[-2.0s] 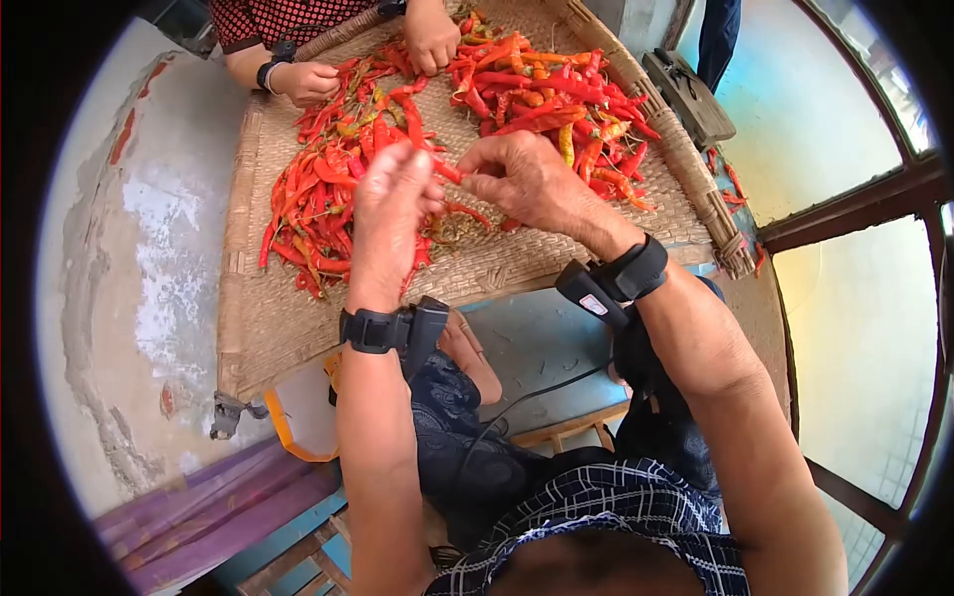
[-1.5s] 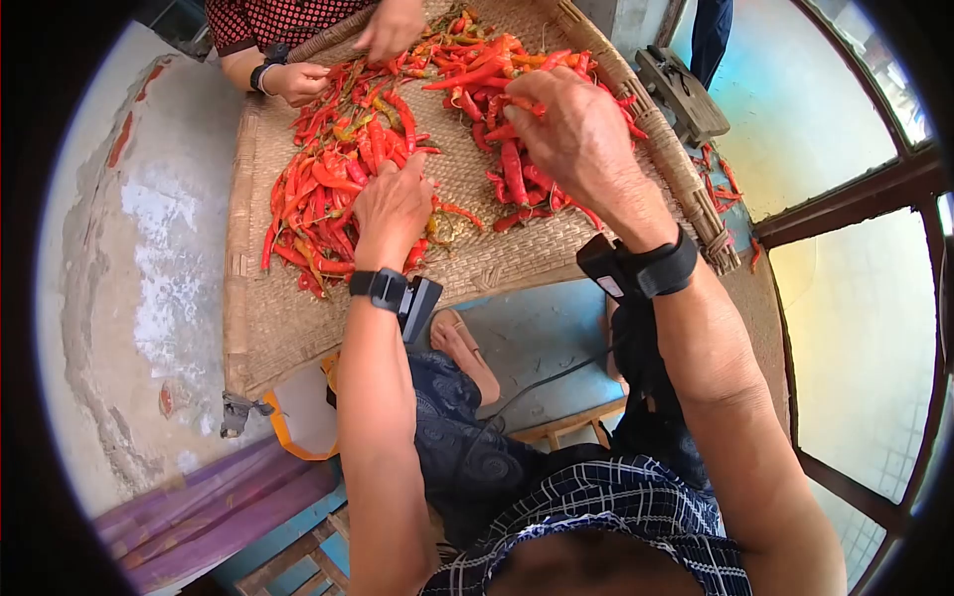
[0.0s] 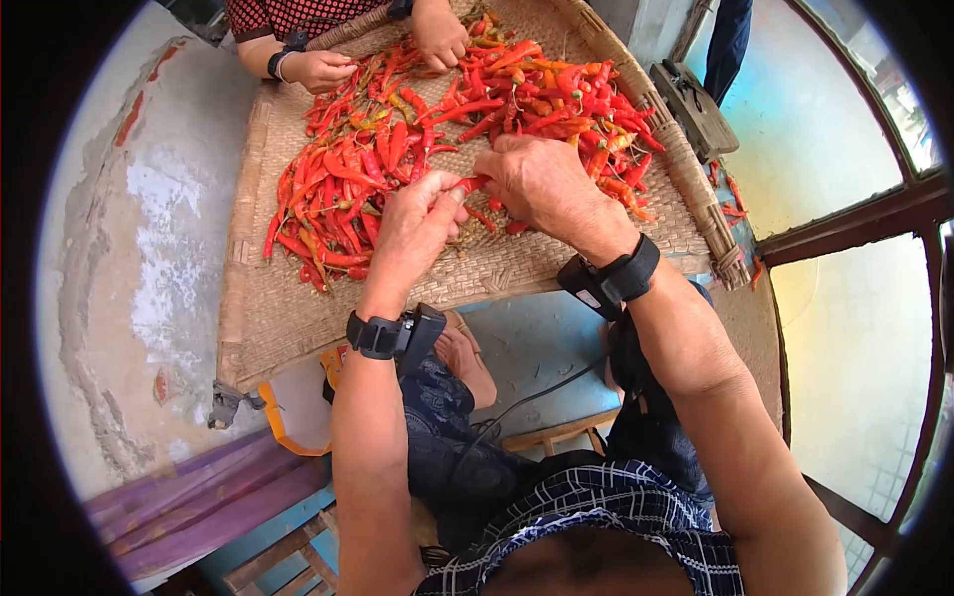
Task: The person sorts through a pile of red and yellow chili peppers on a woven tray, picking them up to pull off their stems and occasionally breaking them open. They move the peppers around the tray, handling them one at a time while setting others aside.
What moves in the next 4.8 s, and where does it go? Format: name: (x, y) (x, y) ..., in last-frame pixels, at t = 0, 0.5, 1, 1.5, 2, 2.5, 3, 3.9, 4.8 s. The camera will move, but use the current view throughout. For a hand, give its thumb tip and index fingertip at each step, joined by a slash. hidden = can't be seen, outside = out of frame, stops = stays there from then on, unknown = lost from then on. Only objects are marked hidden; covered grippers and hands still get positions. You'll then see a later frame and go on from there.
small red chili pepper: (470, 183) (497, 117) hidden hidden hidden hidden hidden hidden hidden
orange-red chili pepper: hidden hidden (432, 167) (508, 134) hidden hidden hidden hidden hidden
orange-red chili pepper: hidden hidden hidden hidden (440, 142) (506, 176) hidden hidden hidden
left hand: (459, 191)/(462, 188) (463, 217)/(471, 193) (423, 157)/(433, 149) (482, 219)/(467, 207) (451, 175)/(445, 167) (421, 196)/(413, 176) (438, 208)/(427, 196) (438, 178)/(432, 165) (440, 213)/(448, 201)
right hand: (494, 180)/(482, 163) (510, 139)/(518, 123) (466, 203)/(460, 186) (517, 152)/(527, 143) (471, 185)/(478, 174) (511, 141)/(520, 133) (491, 176)/(494, 171) (502, 175)/(491, 159) (495, 195)/(499, 186)

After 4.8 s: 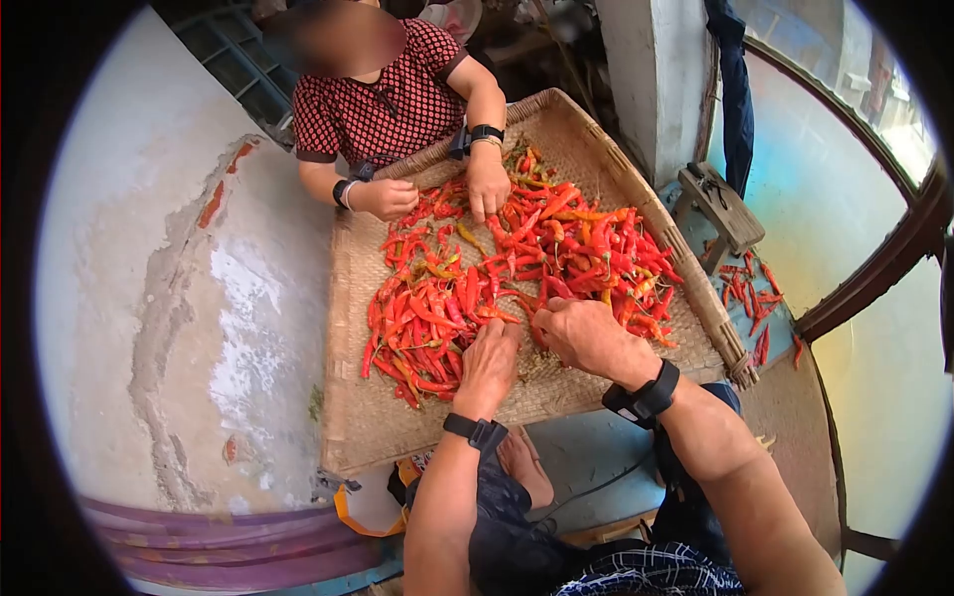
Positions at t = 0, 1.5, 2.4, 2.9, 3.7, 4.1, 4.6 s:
red chili pepper: hidden hidden hidden hidden (512, 317) (534, 280) hidden
left hand: (504, 347)/(511, 337) (494, 316)/(493, 306) (494, 307)/(504, 297) (505, 340)/(513, 322) (508, 341)/(509, 333) (485, 309)/(482, 305) (505, 325)/(498, 314)
right hand: (547, 335)/(550, 327) (580, 262)/(587, 247) (523, 339)/(531, 327) (579, 265)/(583, 241) (542, 317)/(533, 295) (551, 296)/(566, 286) (565, 294)/(557, 267)

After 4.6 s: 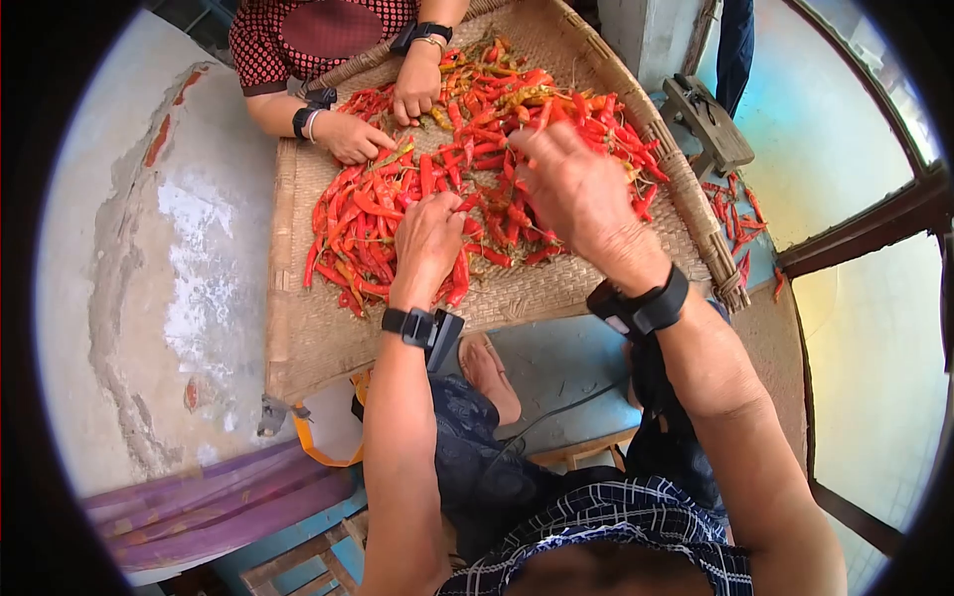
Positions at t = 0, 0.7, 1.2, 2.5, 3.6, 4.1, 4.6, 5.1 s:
long red chili pepper: hidden (541, 101) (565, 115) hidden hidden hidden hidden hidden
thick red chili pepper: hidden hidden hidden hidden (450, 216) (544, 141) hidden hidden
left hand: (461, 217)/(454, 205) (454, 220)/(462, 209) (451, 232)/(454, 221) (476, 250)/(456, 233) (412, 189)/(427, 180) (435, 198)/(449, 186) (448, 193)/(462, 176) (526, 253)/(540, 235)
right hand: (532, 175)/(521, 142) (575, 111)/(587, 103) (560, 121)/(569, 99) (571, 126)/(577, 116) (466, 236)/(480, 218) (542, 168)/(550, 160) (489, 225)/(495, 220) (556, 139)/(562, 110)

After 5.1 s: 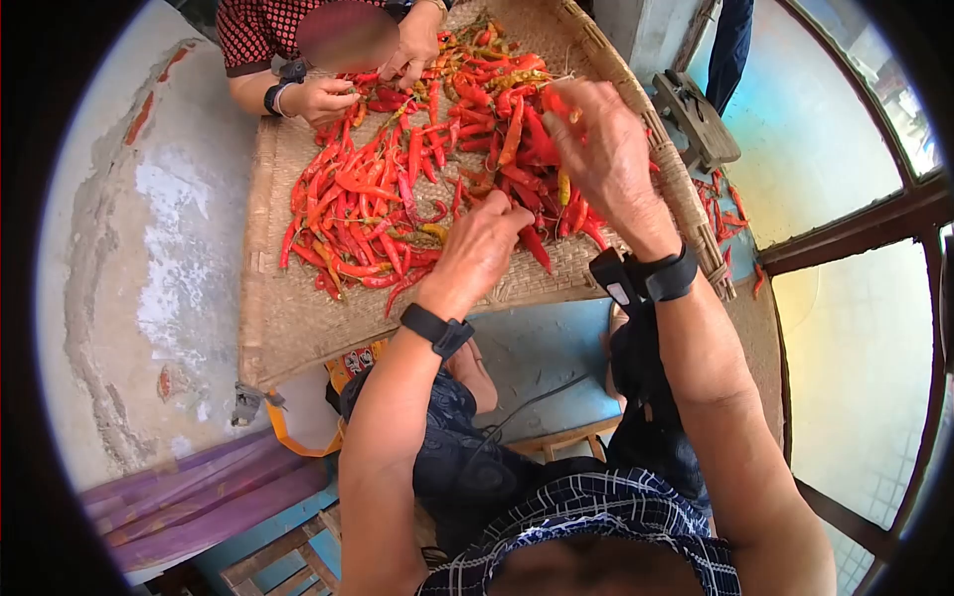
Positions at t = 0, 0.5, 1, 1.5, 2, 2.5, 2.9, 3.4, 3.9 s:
red chili pepper: (532, 243) (473, 180) (505, 132) hidden hidden hidden hidden hidden hidden
long red chili pepper: hidden hidden hidden hidden hidden hidden hidden (455, 206) (479, 186)
left hand: (511, 237)/(526, 218) (492, 197)/(492, 191) (456, 194)/(447, 171) (447, 186)/(437, 147) (429, 212)/(436, 206) (421, 172)/(415, 150) (433, 171)/(428, 149) (450, 218)/(451, 196) (450, 217)/(449, 202)
right hand: (552, 120)/(559, 91) (518, 161)/(510, 137) (537, 150)/(540, 123) (533, 159)/(537, 146) (508, 192)/(497, 156) (515, 178)/(521, 165) (513, 193)/(514, 177) (496, 205)/(484, 176) (520, 172)/(520, 166)

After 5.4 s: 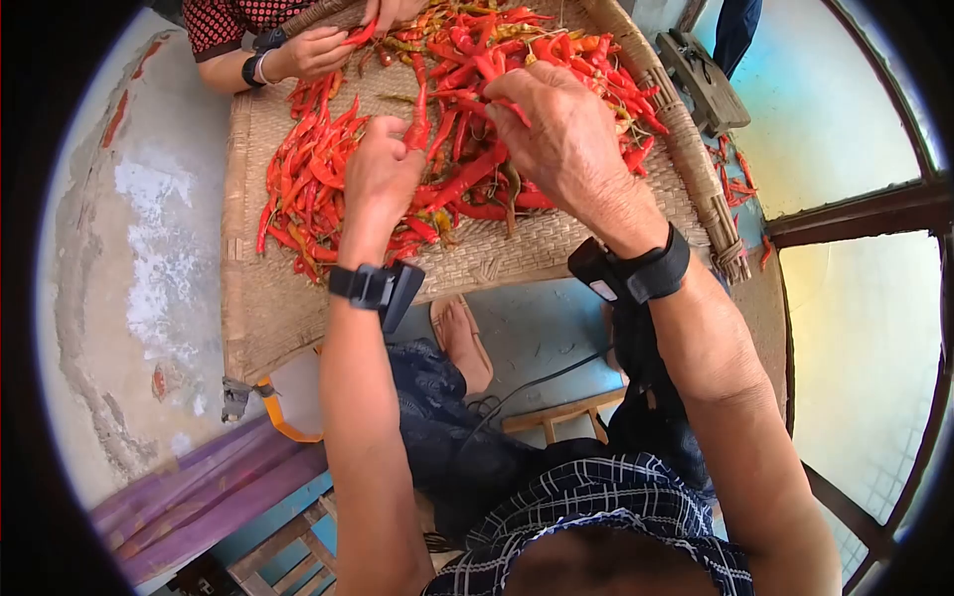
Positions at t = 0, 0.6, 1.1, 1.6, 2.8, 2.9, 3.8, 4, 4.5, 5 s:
thick red chili pepper: hidden (460, 90) (435, 103) hidden hidden hidden hidden hidden hidden hidden
red chili pepper: hidden hidden hidden hidden (416, 135) (416, 135) (422, 140) (423, 141) (457, 143) (555, 43)
left hand: (419, 149)/(399, 127) (427, 142)/(431, 137) (434, 123)/(436, 119) (450, 173)/(449, 152) (470, 181)/(460, 162) (467, 188)/(458, 174) (423, 153)/(421, 128) (412, 154)/(410, 136) (436, 163)/(432, 145) (416, 165)/(417, 143)
right hand: (500, 116)/(506, 103) (482, 113)/(503, 120) (465, 139)/(479, 112) (474, 156)/(471, 132) (546, 67)/(559, 46) (559, 60)/(574, 18) (481, 183)/(475, 170) (515, 134)/(508, 121) (458, 153)/(457, 122) (536, 53)/(552, 32)

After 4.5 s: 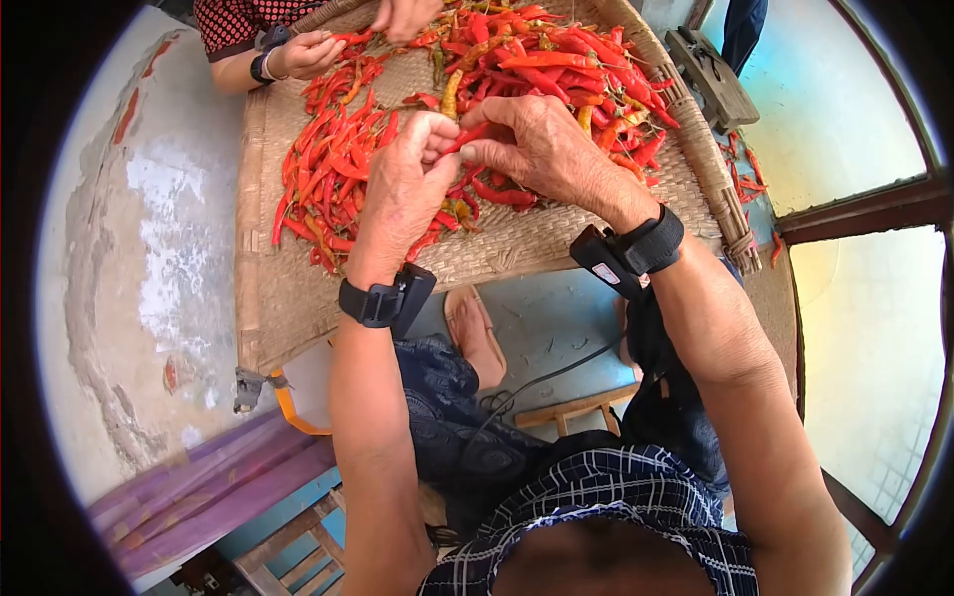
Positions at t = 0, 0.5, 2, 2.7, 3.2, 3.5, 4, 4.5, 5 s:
red chili pepper: (474, 136) (568, 39) hidden hidden hidden hidden hidden hidden hidden
yellow chili pepper: (450, 94) (450, 94) (448, 104) (541, 26) (587, 44) stops
dark red chili pepper: hidden hidden hidden hidden hidden hidden hidden (478, 176) (471, 79)
left hand: (454, 155)/(450, 137) (432, 158)/(433, 137) (449, 127)/(440, 115) (432, 155)/(430, 127) (429, 151)/(421, 135) (444, 137)/(441, 137) (400, 123)/(399, 118) (464, 186)/(463, 167) (429, 165)/(422, 156)
right hand: (476, 145)/(475, 115) (551, 48)/(565, 28) (506, 101)/(515, 96) (534, 63)/(549, 58) (495, 122)/(509, 110) (462, 170)/(453, 125) (461, 158)/(467, 152) (482, 115)/(486, 97) (495, 91)/(502, 85)

